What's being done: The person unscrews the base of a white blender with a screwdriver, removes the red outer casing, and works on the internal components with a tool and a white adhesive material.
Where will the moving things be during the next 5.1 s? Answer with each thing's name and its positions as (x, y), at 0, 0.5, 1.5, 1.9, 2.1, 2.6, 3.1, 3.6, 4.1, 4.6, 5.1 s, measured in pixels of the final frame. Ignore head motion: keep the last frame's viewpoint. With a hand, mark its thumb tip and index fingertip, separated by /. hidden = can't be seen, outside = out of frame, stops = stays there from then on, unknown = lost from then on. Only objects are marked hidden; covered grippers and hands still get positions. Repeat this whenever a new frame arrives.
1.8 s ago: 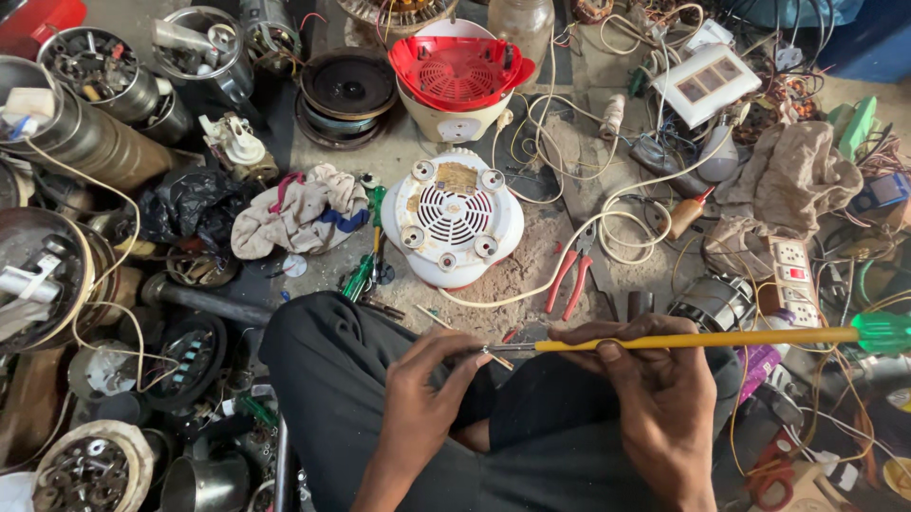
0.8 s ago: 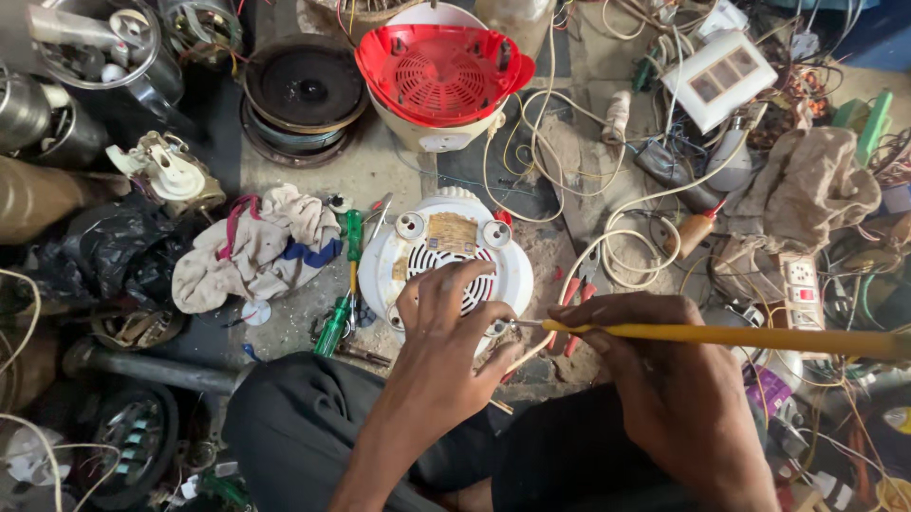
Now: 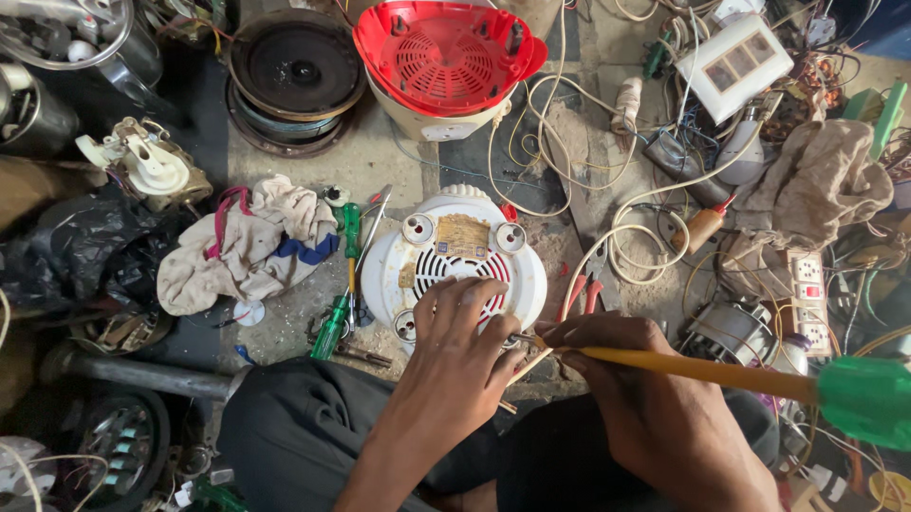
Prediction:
long yellow screwdriver with green handle: (740, 377) (738, 361) (682, 359) (674, 363) (690, 357) (697, 392) (702, 389) (692, 357) (687, 367) (682, 351) (699, 356)
left hand: (525, 359)/(514, 328) (523, 358)/(513, 330) (531, 371)/(533, 348) (523, 378)/(555, 355) (541, 370)/(532, 346) (544, 376)/(541, 346) (535, 370)/(544, 347) (535, 361)/(542, 340) (531, 364)/(539, 338) (537, 381)/(535, 329) (539, 379)/(543, 323)
right hand: (584, 366)/(578, 332) (576, 359)/(569, 331) (585, 363)/(582, 342) (588, 378)/(582, 342) (596, 366)/(602, 341) (614, 424)/(610, 368) (625, 421)/(622, 362) (619, 402)/(608, 343) (598, 402)/(591, 345) (574, 387)/(569, 341) (578, 352)/(619, 333)

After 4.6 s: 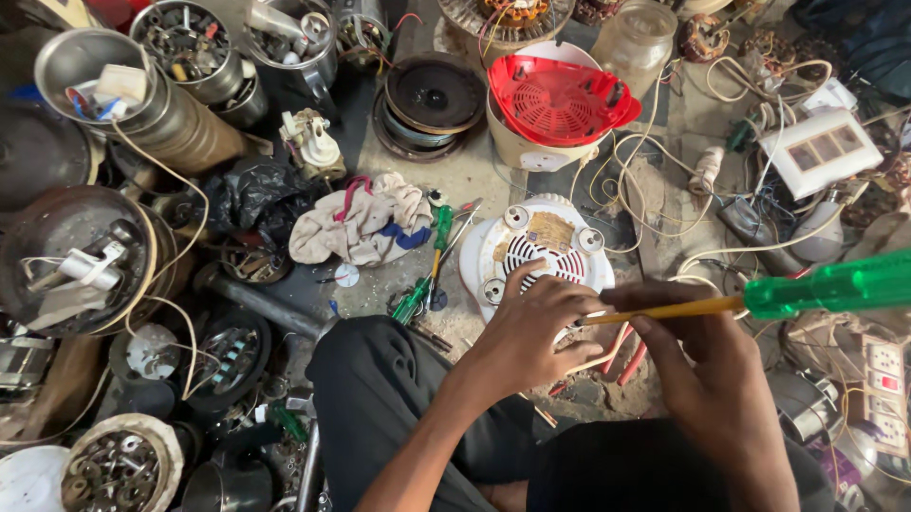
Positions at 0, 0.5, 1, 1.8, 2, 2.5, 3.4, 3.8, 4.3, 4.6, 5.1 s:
long yellow screwdriver with green handle: (729, 304) (743, 323) (786, 347) (815, 320) (750, 313) (695, 295) (740, 293) (751, 296) (698, 239) (644, 280) (607, 267)
beige rag with pink trim: (360, 219) (360, 219) (360, 219) (360, 219) (360, 219) (360, 219) (322, 137) (270, 126) (285, 209) stops
left hand: (597, 355)/(602, 310) (600, 351)/(611, 303) (591, 345)/(597, 283) (480, 291)/(449, 252) (500, 287)/(467, 246) (488, 286)/(450, 278) (309, 151)/(285, 136) (242, 135)/(202, 116) (475, 247)/(446, 226) (534, 269)/(498, 238) (515, 257)/(485, 238)
right hand: (639, 327)/(638, 294) (641, 316)/(677, 302) (722, 338)/(736, 335) (778, 303)/(776, 298) (693, 291)/(684, 285) (655, 291)/(649, 290) (688, 288)/(677, 288) (697, 290)/(687, 289) (678, 272)/(655, 269) (642, 296)/(615, 277) (607, 271)/(597, 262)

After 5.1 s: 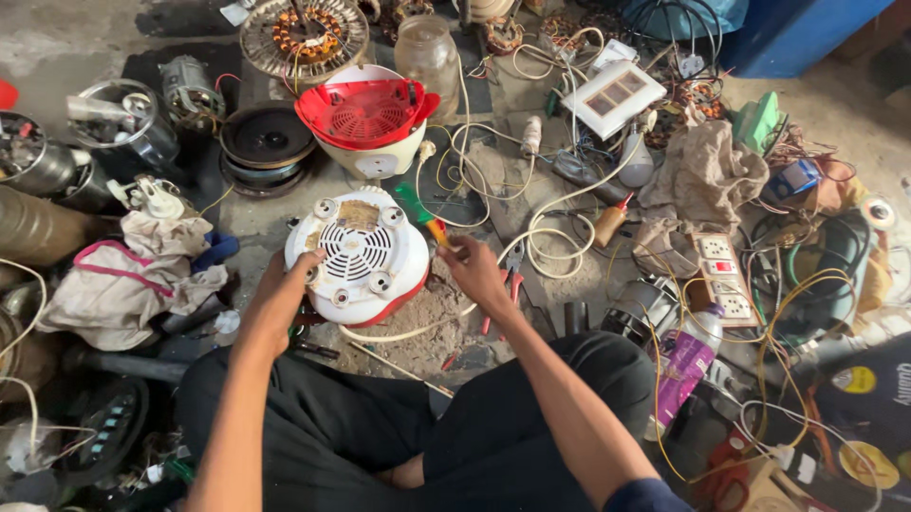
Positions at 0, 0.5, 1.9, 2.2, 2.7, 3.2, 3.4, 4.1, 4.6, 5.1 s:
long yellow screwdriver with green handle: (447, 245) (461, 236) (446, 299) (424, 356) (525, 275) (497, 276) (504, 278) (492, 119) (470, 106) (443, 134)
left hand: (319, 249)/(311, 245) (323, 265)/(309, 248) (370, 334)/(382, 322) (376, 371)/(392, 362) (342, 357)/(350, 347) (351, 346)/(354, 334) (351, 341)/(354, 329) (405, 215)/(411, 182) (400, 219)/(414, 186) (394, 224)/(414, 191)
right hand: (441, 247)/(442, 244) (460, 244)/(454, 226) (433, 315)/(433, 297) (413, 376)/(414, 364) (521, 269)/(522, 275) (516, 260)/(510, 254) (527, 270)/(513, 264) (477, 132)/(467, 121) (437, 139)/(429, 130) (417, 163)/(409, 150)

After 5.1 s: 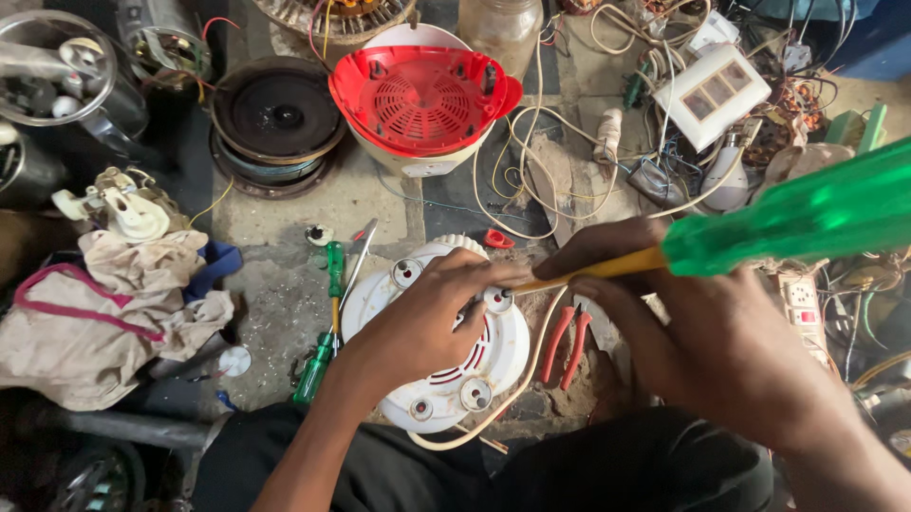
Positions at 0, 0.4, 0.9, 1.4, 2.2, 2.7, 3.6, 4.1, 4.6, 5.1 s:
long yellow screwdriver with green handle: (655, 259) (668, 294) (659, 278) (652, 280) (692, 358) hidden hidden hidden hidden hidden
left hand: (485, 316)/(520, 271) (545, 324)/(527, 277) (554, 310)/(538, 285) (547, 309)/(542, 292) (525, 311)/(524, 278) (527, 307)/(523, 284) (529, 308)/(528, 291) stops
right hand: (592, 293)/(576, 264) (567, 307)/(596, 270) (586, 291)/(597, 261) (589, 282)/(596, 246) (668, 193)/(795, 111) (667, 236)/(882, 42) (722, 280)/(856, 126) (749, 287)/(897, 199) (716, 272)/(738, 166) (738, 323)/(743, 266)

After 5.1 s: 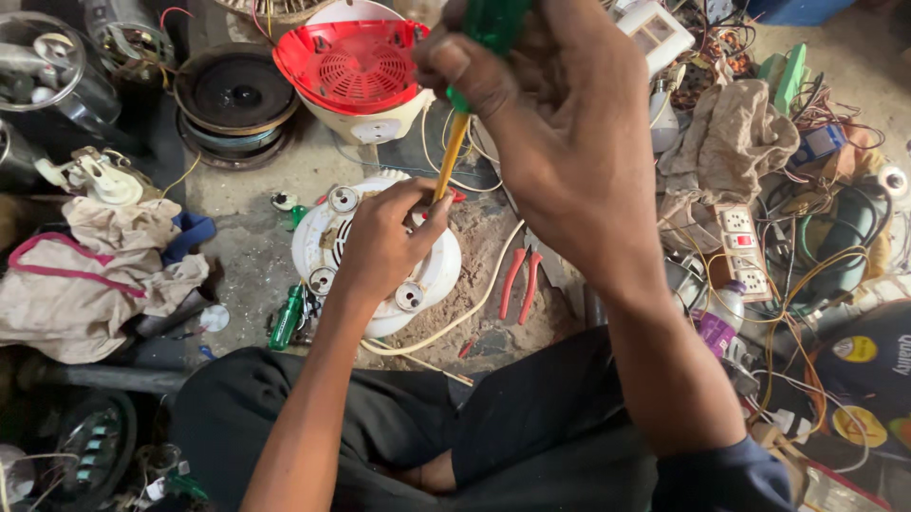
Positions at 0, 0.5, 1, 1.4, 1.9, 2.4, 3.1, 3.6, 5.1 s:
long yellow screwdriver with green handle: (460, 121) (410, 168) (404, 181) (665, 209) (563, 269) (572, 279) (580, 270) (580, 270) (550, 250)
white and red blender base: (377, 253) (377, 253) (377, 253) (392, 255) (399, 258) (394, 265) (357, 351) (389, 324) (413, 267)
left hand: (448, 204)/(443, 193) (448, 204)/(444, 195) (452, 204)/(444, 193) (367, 231)/(343, 193) (348, 221)/(338, 202) (350, 231)/(335, 229) (294, 363)/(280, 351) (280, 360)/(307, 337) (287, 222)/(287, 226)
right hand: (452, 53)/(464, 28) (460, 81)/(437, 34) (445, 67)/(465, 42) (751, 23)/outside (514, 236)/(518, 210) (511, 244)/(513, 225) (433, 272)/(402, 289) (464, 250)/(442, 241) (552, 260)/(556, 258)

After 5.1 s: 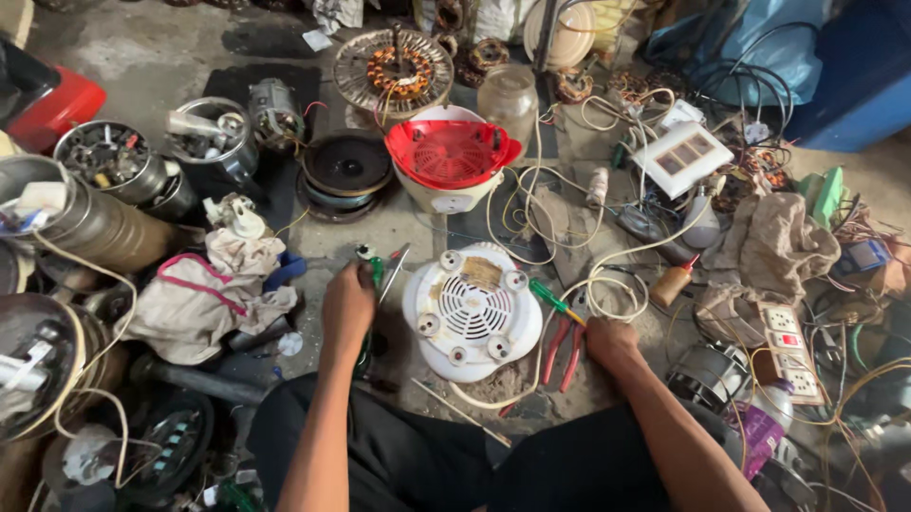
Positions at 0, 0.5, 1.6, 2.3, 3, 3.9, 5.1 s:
long yellow screwdriver with green handle: (587, 323) (635, 297) (679, 331) (675, 362) (560, 252) (474, 250) (479, 246)
small green screwdriver with yellow shaft: (377, 284) (329, 293) stops
green screwdriver with bare steel shaft: (373, 320) (345, 265) (349, 312) stops
left hand: (368, 267)/(366, 271) (376, 286)/(378, 280) (420, 375)/(430, 360) (432, 396)/(434, 374) (430, 331)/(426, 313) (436, 334)/(428, 313) (449, 343)/(424, 287)
right hand: (588, 332)/(592, 331) (630, 310)/(638, 305) (623, 340)/(618, 325) (612, 369)/(614, 352) (493, 290)/(488, 262) (443, 292)/(433, 268) (444, 275)/(441, 257)

